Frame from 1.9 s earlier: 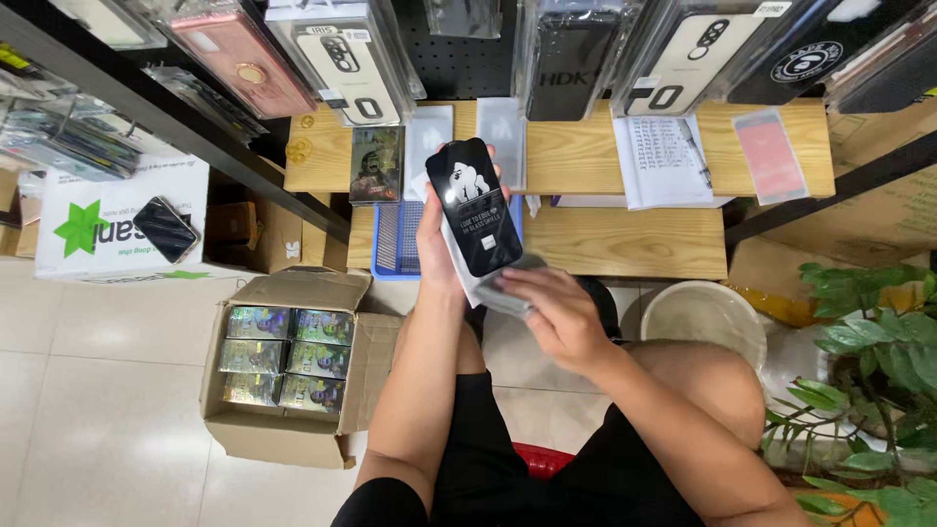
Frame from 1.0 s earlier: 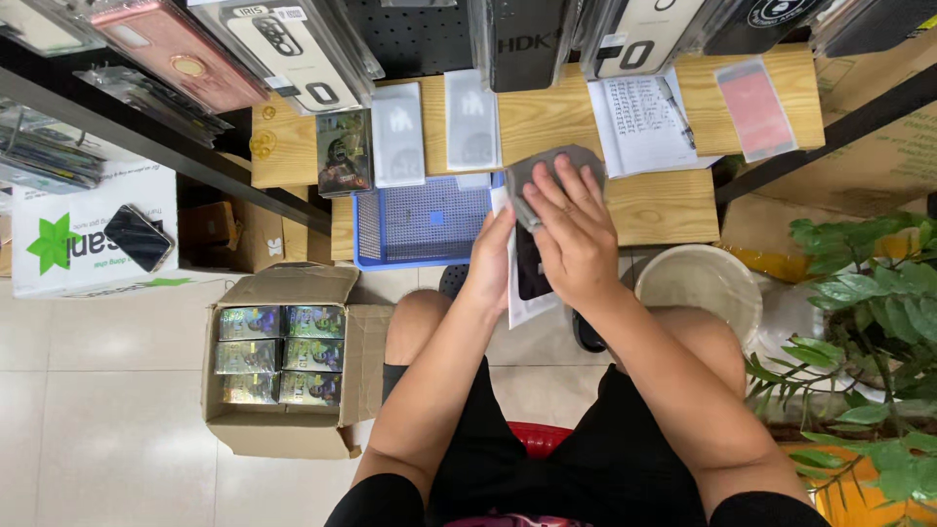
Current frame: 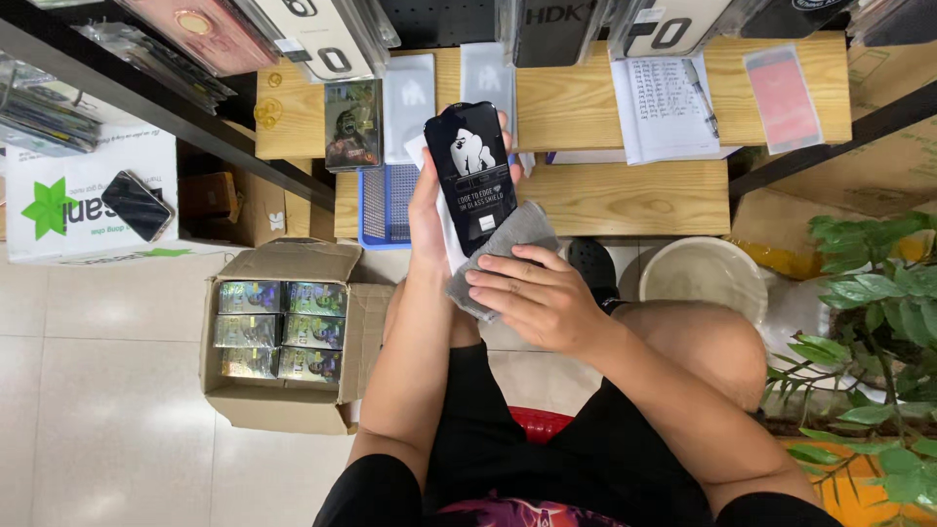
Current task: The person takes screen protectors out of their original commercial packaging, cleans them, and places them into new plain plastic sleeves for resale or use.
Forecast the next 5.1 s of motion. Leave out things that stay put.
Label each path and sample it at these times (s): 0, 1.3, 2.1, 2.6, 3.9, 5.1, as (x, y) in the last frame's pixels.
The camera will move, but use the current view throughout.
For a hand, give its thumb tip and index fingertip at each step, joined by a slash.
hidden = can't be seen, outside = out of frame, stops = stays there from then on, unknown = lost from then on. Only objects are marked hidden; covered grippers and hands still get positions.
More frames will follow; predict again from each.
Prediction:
black screen protector with gorilla print: (473, 179) (524, 191) (606, 243) (528, 227) (529, 213) (544, 227)
white translucent sleeve: (447, 212) (502, 183) (506, 210) (523, 217) (527, 216) (543, 220)
grey cleaning cloth: (505, 258) hidden (591, 325) (561, 315) (617, 197) (590, 230)
left hand: (432, 148)/(468, 109) (510, 173)/(492, 127) (469, 165)/(511, 134) (482, 185)/(543, 142) (502, 170)/(558, 167) (538, 203)/(559, 180)
right hand: (493, 299)/(469, 294) (512, 262)/(542, 177) (638, 333)/(540, 279) (584, 291)/(505, 266) (607, 186)/(677, 110) (596, 179)/(596, 151)

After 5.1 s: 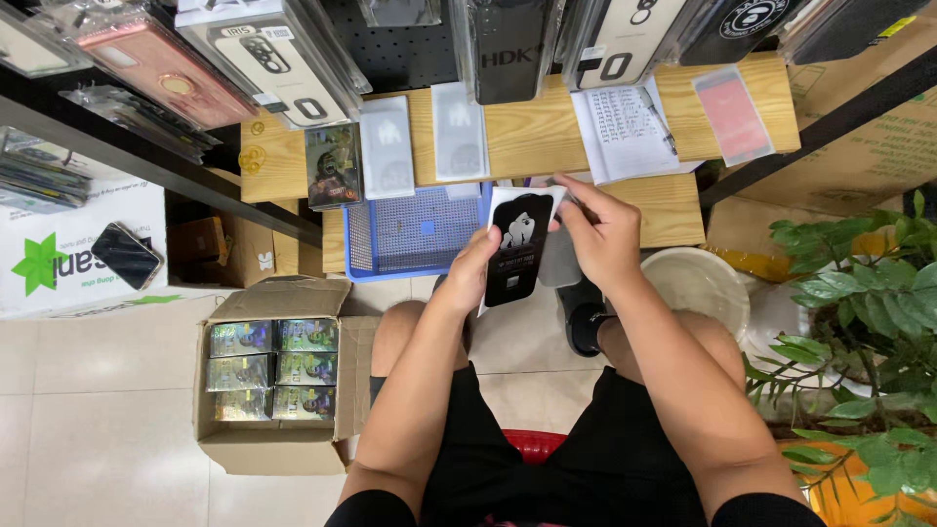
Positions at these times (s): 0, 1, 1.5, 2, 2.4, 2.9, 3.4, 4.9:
black screen protector with gorilla print: (517, 249) (512, 255) (481, 209) (498, 235) (516, 252) (509, 261) (501, 222) (525, 264)
white translucent sleeve: (515, 243) (502, 252) (470, 216) (485, 220) (503, 227) (495, 239) (477, 214) (509, 245)
grey cleaning cloth: (559, 249) (520, 199) (502, 237) (533, 235) (532, 227) (520, 226) (505, 250) (535, 199)
left hand: (508, 227)/(527, 204) (498, 210)/(514, 205) (435, 189)/(501, 179) (489, 212)/(514, 197) (506, 215)/(530, 208) (500, 224)/(522, 219) (488, 206)/(509, 185) (517, 209)/(529, 204)
right hand: (561, 201)/(557, 176) (533, 209)/(520, 189) (480, 276)/(463, 257) (553, 215)/(559, 206) (533, 215)/(551, 212) (524, 217)/(534, 214) (508, 245)/(515, 241) (543, 192)/(549, 195)

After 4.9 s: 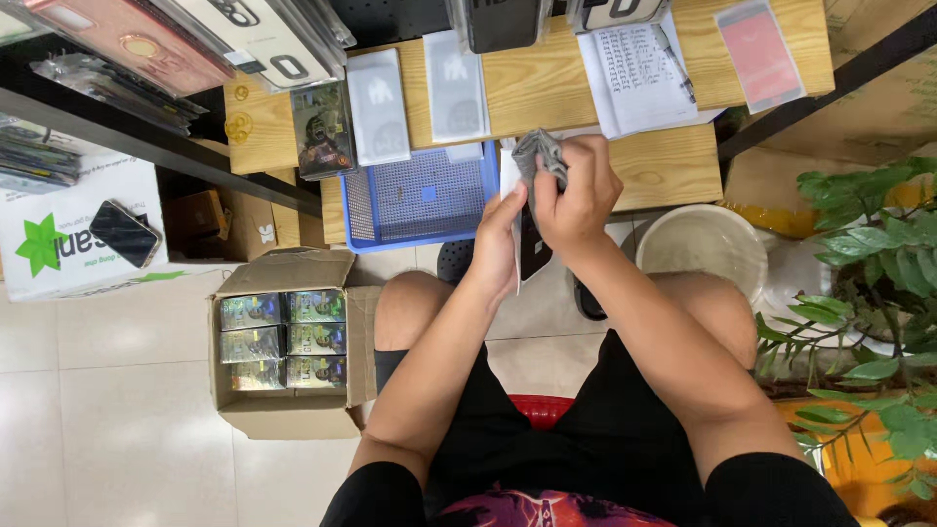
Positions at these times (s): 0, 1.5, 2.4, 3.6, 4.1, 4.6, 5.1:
black screen protector with gorilla print: (530, 231) (528, 233) (487, 201) (437, 179) (498, 193) (510, 231) (442, 183)
white translucent sleeve: (512, 212) (510, 218) (477, 196) (417, 177) (474, 183) (493, 207) (420, 175)
grey cleaning cloth: (539, 161) (527, 174) (587, 161) (489, 255) (589, 176) (541, 181) (482, 264)
left hand: (520, 173)/(533, 166) (518, 192)/(528, 190) (440, 158)/(504, 137) (390, 148)/(444, 120) (472, 157)/(507, 143) (492, 168)/(517, 169) (395, 152)/(454, 128)
right hand: (547, 152)/(553, 155) (532, 166)/(539, 166) (608, 135)/(608, 131) (478, 298)/(453, 291) (629, 147)/(625, 135) (499, 214)/(495, 184) (467, 302)/(444, 295)

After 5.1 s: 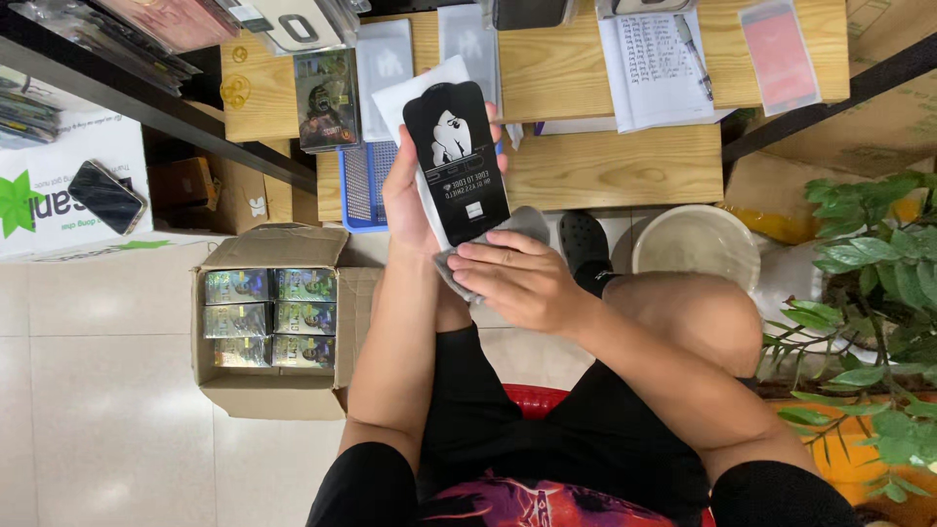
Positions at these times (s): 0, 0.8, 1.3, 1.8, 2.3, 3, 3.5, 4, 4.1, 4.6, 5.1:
black screen protector with gorilla print: (457, 162) (490, 182) (471, 183) (497, 182) (530, 174) (621, 186) (615, 168) (591, 176) (569, 188) (571, 208) (553, 222)
white translucent sleeve: (433, 152) (480, 174) (462, 177) (486, 173) (507, 146) (508, 191) (517, 205) (536, 237) (543, 255) (575, 266) (558, 268)
grey cleaning cloth: (495, 250) (618, 155) (558, 90) stops
left hand: (409, 126)/(473, 105) (441, 135)/(515, 121) (422, 146)/(478, 111) (448, 127)/(525, 126) (557, 172)/(501, 101) (479, 135)/(496, 134) (503, 152)/(508, 164) (533, 165)/(551, 174) (537, 166)/(553, 177) (525, 169)/(572, 161) (517, 166)/(593, 184)
right hand: (476, 289)/(452, 280) (659, 98)/(635, 121) (573, 92)/(611, 39) (575, 113)/(572, 95) (550, 153)/(535, 106) (689, 125)/(583, 107) (681, 104)/(599, 88) (656, 104)/(602, 86) (636, 117)/(578, 95) (634, 134)/(569, 117) (621, 145)/(554, 118)

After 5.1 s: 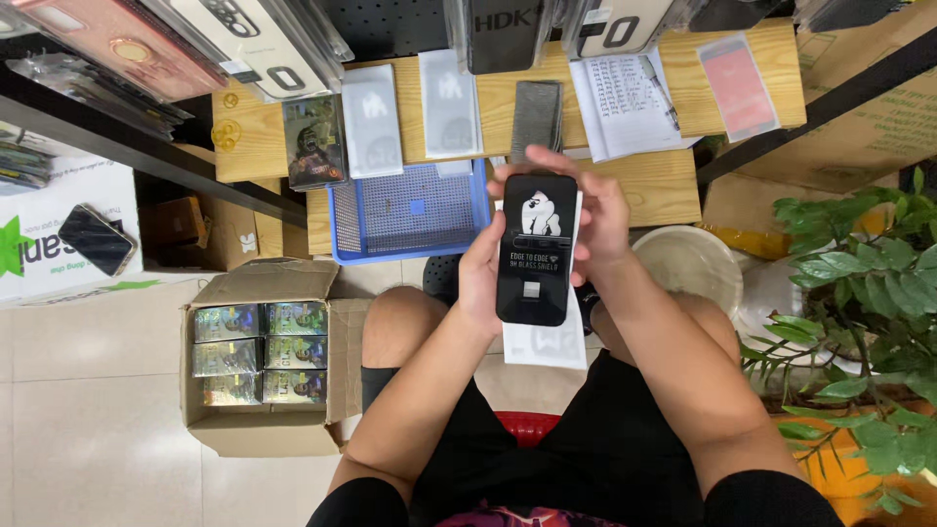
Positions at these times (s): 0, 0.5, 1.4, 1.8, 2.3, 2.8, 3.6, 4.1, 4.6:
black screen protector with gorilla print: (536, 249) (512, 224) (506, 224) (508, 225) (498, 221) (521, 237) (510, 225) (470, 204) (450, 194)
white translucent sleeve: (543, 293) (518, 269) (501, 267) (503, 265) (495, 262) (509, 272) (508, 265) (485, 249) (475, 248)
left hand: (499, 198)/(571, 212) (479, 186)/(522, 190) (471, 177)/(530, 190) (477, 186)/(520, 197) (455, 169)/(514, 182) (507, 195)/(529, 188) (479, 183)/(533, 188) (425, 162)/(490, 155) (401, 164)/(474, 148)
right hand: (596, 175)/(532, 152) (532, 248)/(502, 183) (516, 256)/(486, 194) (518, 271)/(495, 196) (496, 282)/(463, 224) (533, 235)/(526, 158) (541, 225)/(547, 149) (496, 283)/(467, 222) (487, 287)/(463, 226)

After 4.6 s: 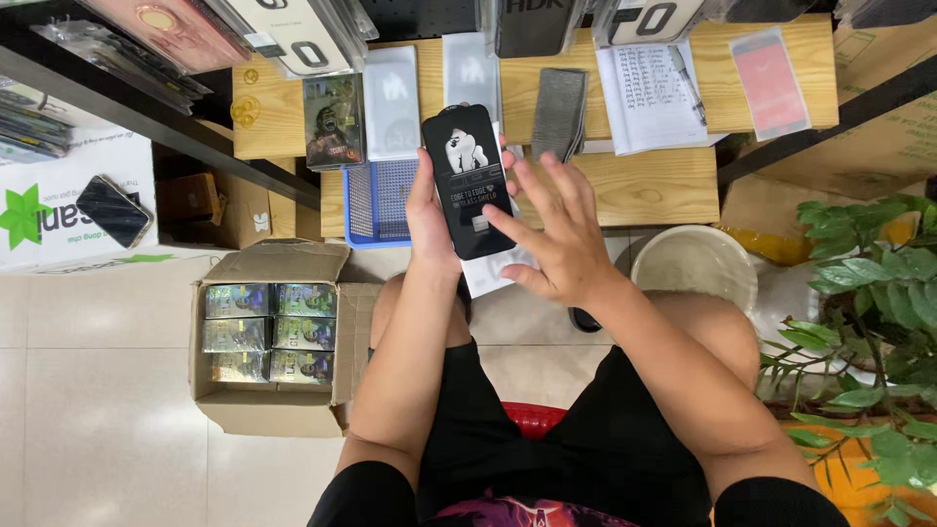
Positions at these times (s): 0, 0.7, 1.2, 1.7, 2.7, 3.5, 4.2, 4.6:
black screen protector with gorilla print: (468, 181) (458, 184) (451, 179) (496, 199) (488, 193) (547, 212) (564, 202) (630, 204)
white translucent sleeve: (490, 237) (480, 234) (477, 229) (519, 241) (489, 227) (535, 212) (541, 201) (499, 207)
left hand: (420, 149)/(494, 135) (415, 154)/(424, 124) (407, 151)/(420, 115) (446, 140)/(503, 116) (459, 148)/(471, 113) (567, 219)/(536, 130) (587, 246)/(536, 141) (488, 159)/(502, 164)
right hand: (502, 277)/(480, 215) (488, 307)/(463, 256) (529, 289)/(493, 232) (570, 240)/(530, 178) (507, 314)/(475, 257) (598, 241)/(556, 169) (564, 239)/(557, 144) (705, 179)/(602, 133)

